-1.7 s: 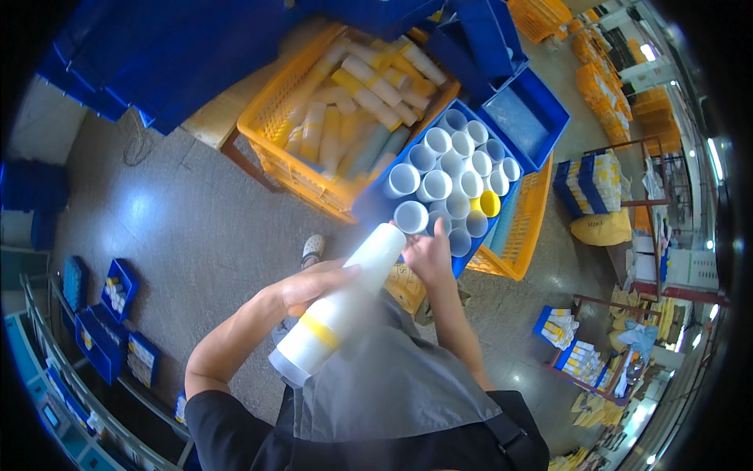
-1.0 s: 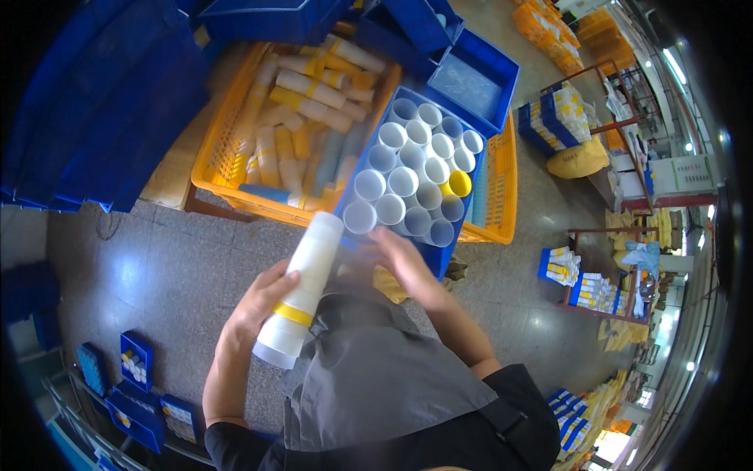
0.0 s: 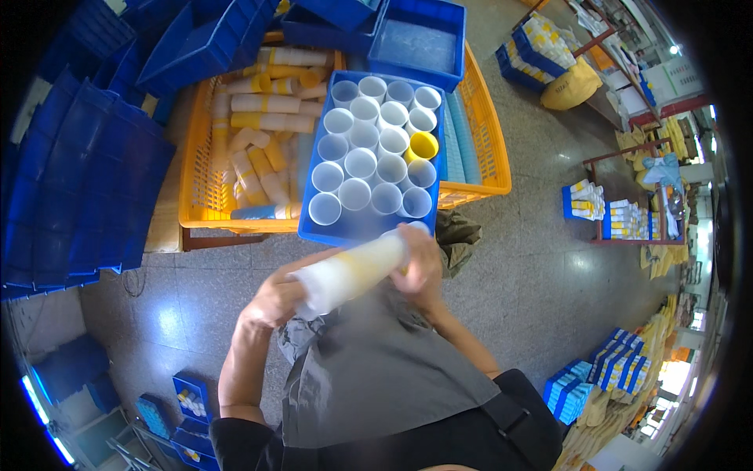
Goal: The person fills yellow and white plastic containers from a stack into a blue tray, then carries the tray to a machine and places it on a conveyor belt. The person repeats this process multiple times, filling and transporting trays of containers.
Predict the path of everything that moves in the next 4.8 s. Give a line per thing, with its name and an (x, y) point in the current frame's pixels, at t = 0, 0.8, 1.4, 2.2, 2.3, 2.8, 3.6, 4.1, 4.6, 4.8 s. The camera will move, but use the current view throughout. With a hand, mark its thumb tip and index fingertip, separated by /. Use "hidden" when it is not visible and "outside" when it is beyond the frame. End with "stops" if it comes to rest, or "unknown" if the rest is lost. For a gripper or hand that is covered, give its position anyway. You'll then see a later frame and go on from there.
blue plastic tray: (374, 162) (374, 162) (374, 162) (374, 162) (374, 162) (374, 162) (308, 314) (299, 342) (272, 325) (272, 325)
stack of white and yellow cups: (351, 273) (290, 260) (258, 259) (232, 251) (240, 249) (311, 233) (365, 169) (338, 237) (335, 233) (331, 242)
yellow plastic cup: hidden hidden (355, 220) (320, 208) (321, 204) (313, 199) (248, 369) (318, 376) (299, 353) (299, 353)
left hand: (314, 290)/(335, 253) (268, 269)/(275, 249) (240, 266)/(239, 244) (219, 266)/(218, 253) (227, 265)/(225, 251) (292, 267)/(292, 259) (274, 372)/(274, 371) (328, 363)/(337, 362) (313, 348)/(323, 348) (300, 344)/(303, 346)
right hand: (391, 261)/(407, 226) (343, 272)/(344, 224) (361, 241)/(360, 225) (329, 226)/(341, 225) (326, 225)/(337, 222) (331, 266)/(300, 246) (367, 189)/(359, 145) (346, 246)/(319, 222) (344, 240)/(316, 217) (342, 253)/(316, 226)

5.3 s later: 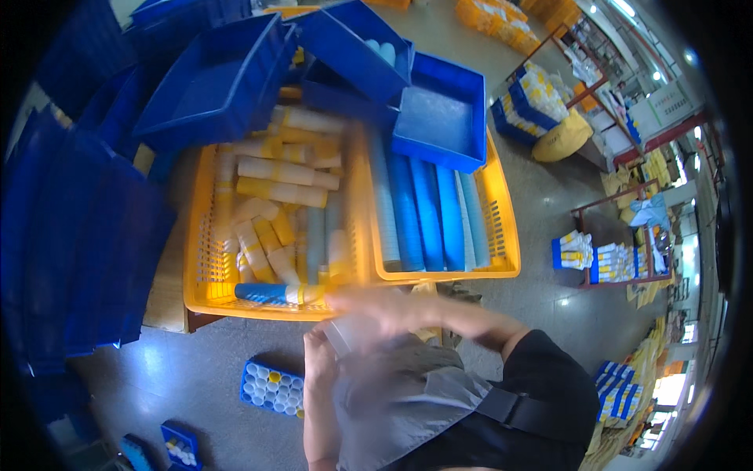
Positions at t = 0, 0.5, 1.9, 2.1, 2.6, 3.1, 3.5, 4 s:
blue plastic tray: (441, 112) (456, 121) (417, 250) stops
stack of white and yellow cups: (351, 333) (335, 302) (434, 192) (409, 198) hidden hidden hidden hidden
stack of white and yellow cups: (282, 172) (282, 172) (282, 172) (282, 172) (282, 172) (283, 177) (262, 259) (367, 269)
left hand: (340, 327)/(345, 320) (315, 314)/(312, 300) (419, 184)/(427, 171) (405, 189)/(407, 183) (207, 146)/(203, 153) (268, 300)/(265, 291) (239, 234)/(281, 238) (359, 249)/(379, 265)
right hand: (364, 341)/(328, 301) (460, 154)/(464, 146) (471, 226)/(443, 228) (459, 231)/(436, 233) (355, 197)/(349, 192) (269, 191)/(279, 178) (292, 237)/(276, 215) (392, 214)/(382, 212)

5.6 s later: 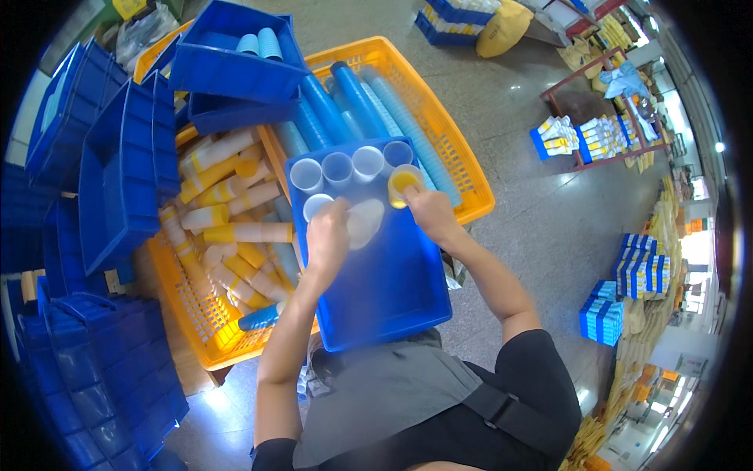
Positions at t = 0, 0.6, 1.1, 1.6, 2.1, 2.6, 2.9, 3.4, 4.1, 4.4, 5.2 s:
stack of white and yellow cups: (361, 224) (336, 228) (348, 217) (349, 204) (376, 209) hidden hidden hidden hidden hidden hidden
stack of white and yellow cups: (248, 233) (248, 233) (248, 233) (248, 233) (248, 233) (242, 247) (272, 345) (312, 342) (347, 325) (336, 328) (351, 331)
left hand: (344, 215)/(347, 207) (320, 218)/(327, 206) (329, 211)/(336, 201) (331, 198)/(333, 184) (271, 238)/(265, 242) (226, 247)/(228, 247) (239, 318)/(273, 311) (298, 321)/(330, 322) (350, 311)/(359, 317) (331, 321)/(344, 324) (335, 360)/(339, 318)
right hand: (407, 200)/(409, 199) (407, 234)/(412, 227) (378, 211)/(372, 199) (367, 238)/(374, 190) (377, 234)/(375, 206) (355, 275)/(346, 253) (292, 301)/(289, 280) (330, 262)/(318, 273) (368, 270)/(347, 278) (357, 267)/(333, 277) (363, 337)/(348, 315)

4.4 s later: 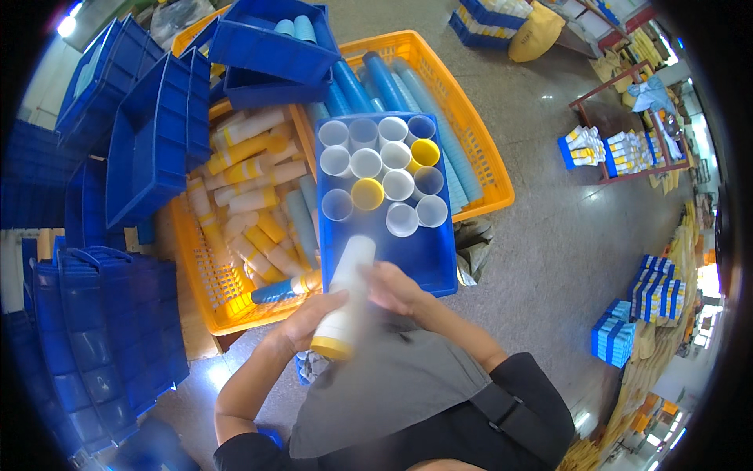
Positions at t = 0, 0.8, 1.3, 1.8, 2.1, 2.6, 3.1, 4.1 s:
stack of white and yellow cups: (345, 297) (358, 298) (372, 275) (353, 294) hidden hidden hidden hidden
stack of white cups: hidden hidden hidden hidden (229, 228) (244, 223) (243, 275) (404, 324)
left hand: (340, 289)/(354, 297) (339, 325)/(349, 286) (348, 273)/(349, 262) (328, 293)/(332, 268) (340, 253)/(339, 238) (242, 231)/(232, 219) (252, 292)/(265, 263) (352, 329)/(353, 310)
right hand: (372, 240)/(348, 251) (371, 310)/(358, 285) (427, 261)/(437, 229) (414, 268)/(439, 228) (377, 280)/(363, 251) (409, 276)/(409, 250) (310, 309)/(285, 291) (417, 306)/(409, 287)

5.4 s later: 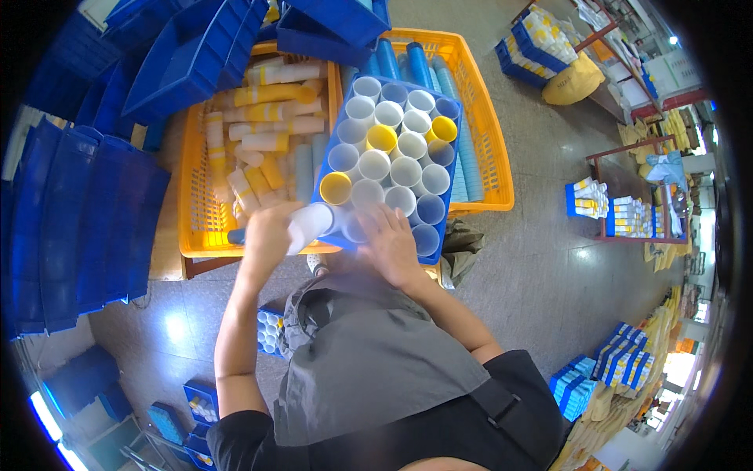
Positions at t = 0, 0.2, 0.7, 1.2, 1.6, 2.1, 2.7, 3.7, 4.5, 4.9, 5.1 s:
blue plastic tray: (391, 170) (391, 170) (383, 180) (293, 270) (264, 372) (273, 349) (218, 368) hidden hidden hidden hidden
blue plastic tray: (341, 16) (341, 16) (341, 16) (341, 16) (341, 16) (341, 16) (341, 16) (364, 196) (363, 204) stops
stack of white cups: (304, 226) (263, 244) (416, 176) (384, 180) (279, 299) (253, 320) (236, 305) (226, 194) (360, 199) (340, 141) (391, 177)
light blue cup stacks: hidden hidden hidden hidden hidden hidden hidden (381, 177) (377, 235) (369, 229) (409, 225)
yellow plastic cup: (442, 130) (442, 130) (438, 135) (342, 241) (234, 334) (256, 326) (220, 395) hidden hidden hidden hidden
yellow plastic cup: (381, 139) (381, 139) (372, 147) (278, 247) (241, 379) (261, 353) (218, 376) hidden hidden hidden hidden
left hand: (285, 224)/(297, 206) (241, 252)/(256, 230) (331, 254)/(348, 248) (273, 320)/(272, 315) (301, 411)/(302, 408) (297, 363)/(304, 361) (258, 303)/(257, 288) (219, 205)/(226, 197) (354, 203)/(359, 194) (346, 149)/(354, 142) (387, 179)/(394, 168)
right hand: (360, 254)/(365, 210) (339, 263)/(334, 212) (414, 188)/(436, 157) (402, 176)/(398, 162) (296, 288)/(294, 265) (262, 319)/(269, 292) (265, 312)/(248, 283) (351, 288)/(351, 281) (390, 221)/(409, 207) (379, 254)/(401, 212) (414, 227)/(440, 191)

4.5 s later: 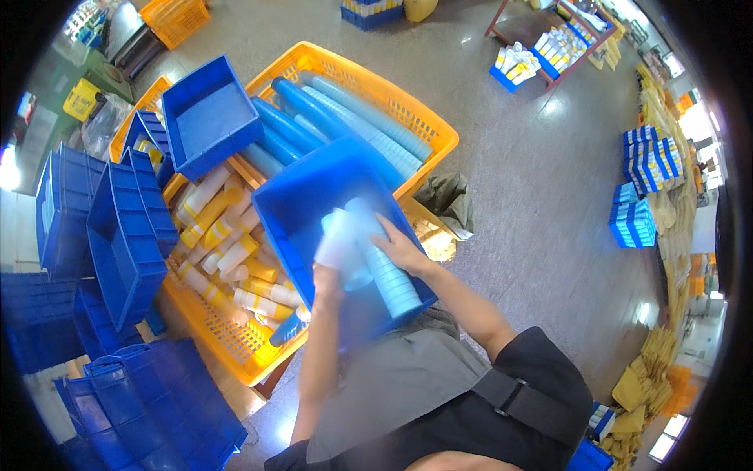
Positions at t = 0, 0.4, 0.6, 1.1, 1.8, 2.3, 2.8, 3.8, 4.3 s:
stack of white cups: (337, 241) (281, 219) (340, 214) (335, 178) (320, 165) stops
stack of white and yellow cups: (202, 284) (202, 284) (202, 284) (202, 284) (210, 289) (224, 282) (281, 327) (302, 297) (305, 311)
light blue cup stacks: (374, 253) (363, 257) (390, 227) (360, 108) stops
left hand: (335, 248)/(334, 237) (291, 220)/(293, 207) (339, 216)/(338, 201) (336, 181)/(338, 179) (223, 285)/(207, 300) (246, 306)/(222, 301) (254, 312)/(290, 294) (276, 268)/(307, 264) (275, 282)/(308, 282)
right hand: (371, 240)/(377, 215) (378, 282)/(370, 232) (388, 236)/(385, 189) (366, 176)/(376, 171) (391, 186)/(393, 168) (308, 287)/(296, 269) (285, 271)/(268, 251) (299, 199)/(284, 208) (288, 242)/(280, 259)

